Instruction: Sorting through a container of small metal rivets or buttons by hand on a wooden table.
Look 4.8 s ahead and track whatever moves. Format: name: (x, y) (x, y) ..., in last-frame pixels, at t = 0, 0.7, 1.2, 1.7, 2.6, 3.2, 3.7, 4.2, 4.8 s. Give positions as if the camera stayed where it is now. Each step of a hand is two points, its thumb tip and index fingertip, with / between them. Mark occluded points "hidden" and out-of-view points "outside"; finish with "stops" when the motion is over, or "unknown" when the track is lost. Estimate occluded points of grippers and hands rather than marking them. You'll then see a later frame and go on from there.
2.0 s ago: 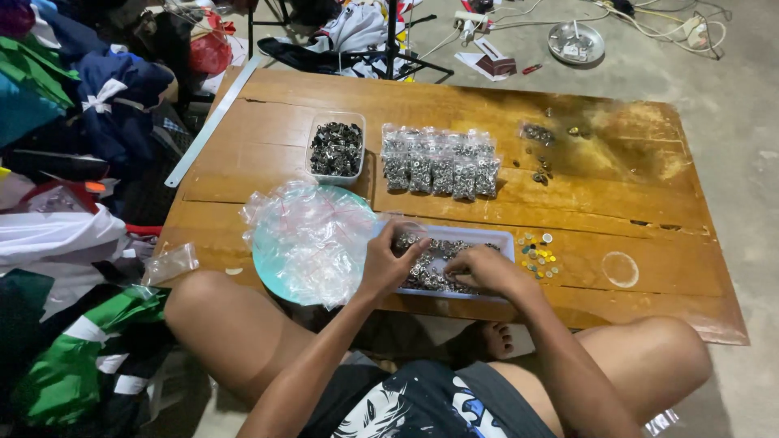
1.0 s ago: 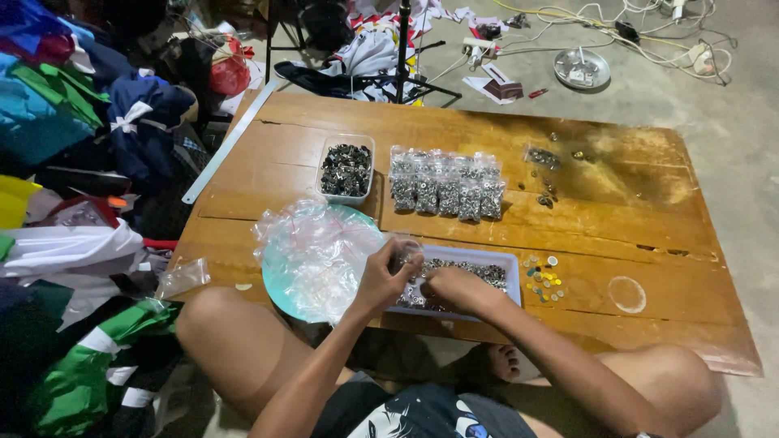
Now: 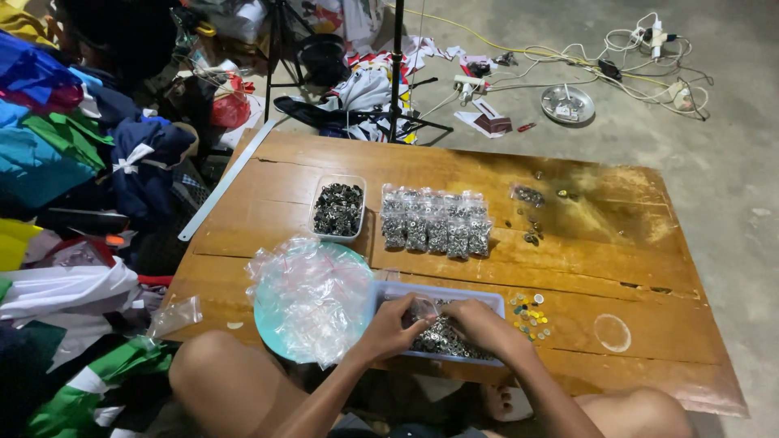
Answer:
right hand: (460, 325)/(443, 326) (439, 318)/(441, 308) (429, 314)/(431, 310) (456, 311)/(443, 302) (442, 313)/(441, 304) (438, 316)/(429, 306) (437, 312)/(434, 304) (444, 326)/(442, 309) (448, 329)/(438, 320)

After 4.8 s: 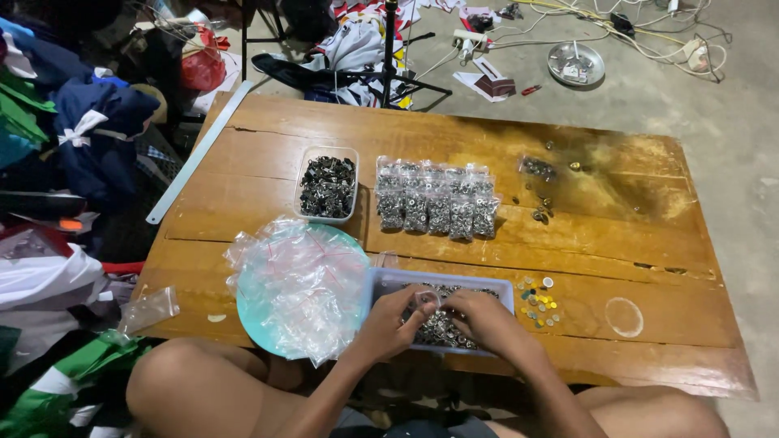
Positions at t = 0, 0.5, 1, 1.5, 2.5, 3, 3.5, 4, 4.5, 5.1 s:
left hand: (434, 306)/(438, 300) (438, 314)/(438, 295) (437, 317)/(438, 297) (437, 313)/(439, 301) (434, 316)/(433, 300) (437, 318)/(428, 308) (441, 323)/(431, 311) (444, 325)/(437, 305) (441, 320)/(432, 314) (437, 316)/(435, 300)
right hand: (452, 320)/(440, 310) (446, 302)/(438, 288) (444, 315)/(432, 296) (446, 331)/(434, 307) (445, 317)/(447, 314) (451, 305)/(444, 293) (452, 309)/(443, 293) (446, 311)/(440, 294) (460, 323)/(456, 309) (460, 322)/(451, 320)

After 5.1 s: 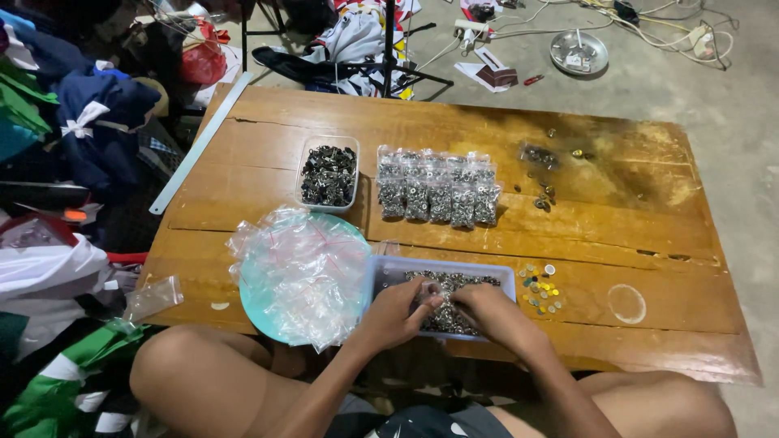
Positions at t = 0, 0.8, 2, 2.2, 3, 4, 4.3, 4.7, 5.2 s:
small clear zip bag: (430, 293) (425, 296) (433, 303) (436, 301) (434, 291) (429, 283) stops
left hand: (438, 303)/(436, 287) (443, 312)/(437, 290) (440, 318)/(436, 292) (441, 319)/(443, 286) (434, 311)/(438, 288) (437, 297)/(435, 284) (426, 286)/(424, 277) (437, 288)/(425, 282) (439, 292)/(427, 284)
right hand: (461, 311)/(452, 308) (466, 304)/(452, 294) (453, 300)/(441, 290) (451, 299)/(442, 285) (458, 293)/(446, 287) (468, 289)/(459, 270) (453, 312)/(445, 296) (468, 302)/(456, 291) (469, 297)/(459, 291)

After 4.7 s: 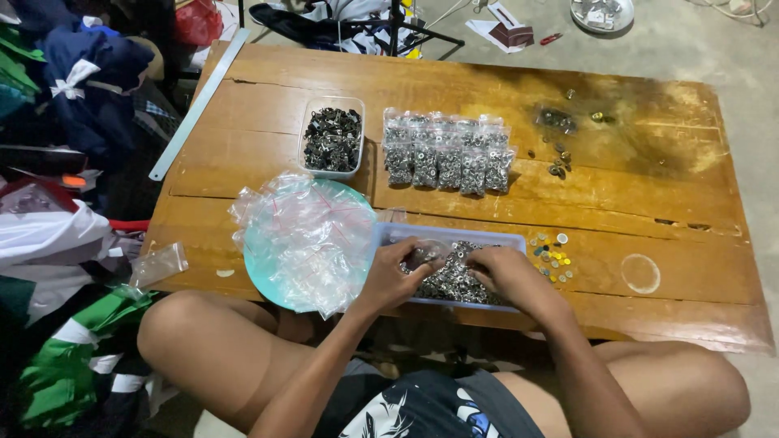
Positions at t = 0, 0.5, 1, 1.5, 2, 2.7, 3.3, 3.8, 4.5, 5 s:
small clear zip bag: (428, 254) (431, 256) (441, 258) (445, 263) (442, 262) (435, 261) (428, 253) (448, 262) (444, 262) (435, 258)
left hand: (446, 261)/(433, 255) (447, 265)/(435, 256) (454, 273)/(435, 259) (447, 280)/(448, 256) (453, 281)/(446, 258) (446, 270)/(440, 253) (446, 266)/(440, 243) (446, 276)/(444, 252) (453, 282)/(442, 265) (442, 272)/(444, 241)
right hand: (476, 275)/(464, 263) (478, 270)/(467, 264) (472, 257)/(459, 243) (468, 265)/(448, 245) (467, 259)/(450, 246) (464, 290)/(452, 278) (475, 271)/(462, 263) (470, 258)/(461, 242) (468, 256)/(459, 243) (460, 290)/(458, 272)

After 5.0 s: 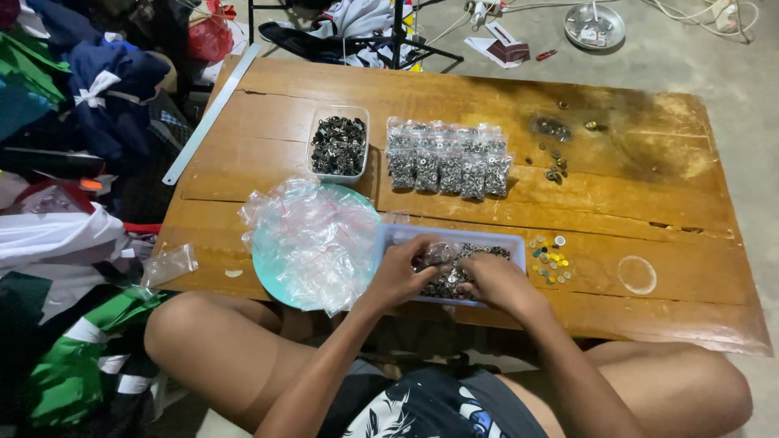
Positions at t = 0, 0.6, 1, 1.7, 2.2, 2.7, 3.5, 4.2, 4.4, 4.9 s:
small clear zip bag: (438, 255) (434, 257) (442, 260) (439, 265) (439, 260) (416, 246) (429, 253) (444, 263) (445, 263) (439, 259)
left hand: (445, 269)/(446, 239) (449, 267)/(447, 249) (450, 270)/(441, 260) (449, 281)/(452, 251) (446, 274)/(449, 255) (441, 247)/(431, 235) (449, 260)/(438, 242) (451, 276)/(454, 255) (449, 278)/(455, 255) (444, 274)/(450, 244)
right hand: (463, 289)/(460, 272) (472, 270)/(465, 262) (462, 257)/(449, 243) (464, 257)/(450, 246) (471, 259)/(456, 245) (443, 268)/(437, 252) (470, 277)/(458, 277) (460, 266)/(447, 259) (462, 263)/(448, 255) (485, 261)/(473, 252)

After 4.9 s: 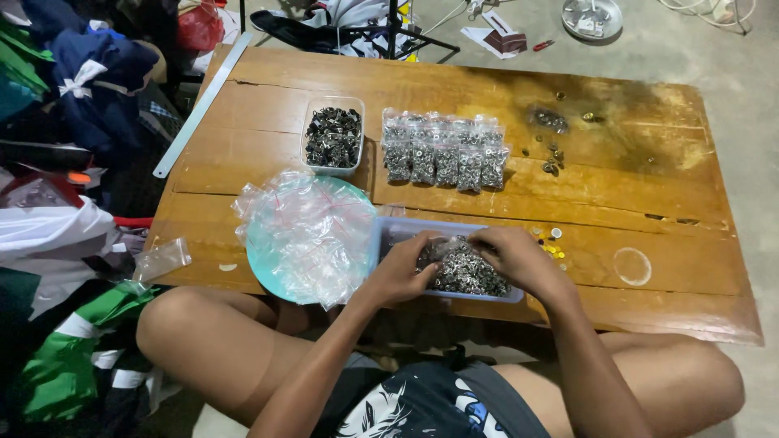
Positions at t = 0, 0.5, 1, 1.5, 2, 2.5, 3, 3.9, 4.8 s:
small clear zip bag: (436, 252) (433, 244) (423, 241) (429, 247) (440, 254) (440, 255) (434, 254) (423, 248) (440, 256)
left hand: (441, 267)/(446, 237) (441, 264)/(437, 230) (440, 256)/(434, 231) (445, 258)/(427, 248) (449, 268)/(436, 256) (451, 272)/(438, 257) (449, 268)/(440, 254) (439, 255)/(428, 250) (443, 275)/(438, 250)
right hand: (481, 254)/(470, 245) (475, 286)/(473, 260) (480, 272)/(473, 267) (478, 261)/(466, 253) (463, 244)/(455, 233) (458, 250)/(448, 238) (469, 246)/(454, 236) (461, 270)/(450, 266) (463, 259)/(446, 245)

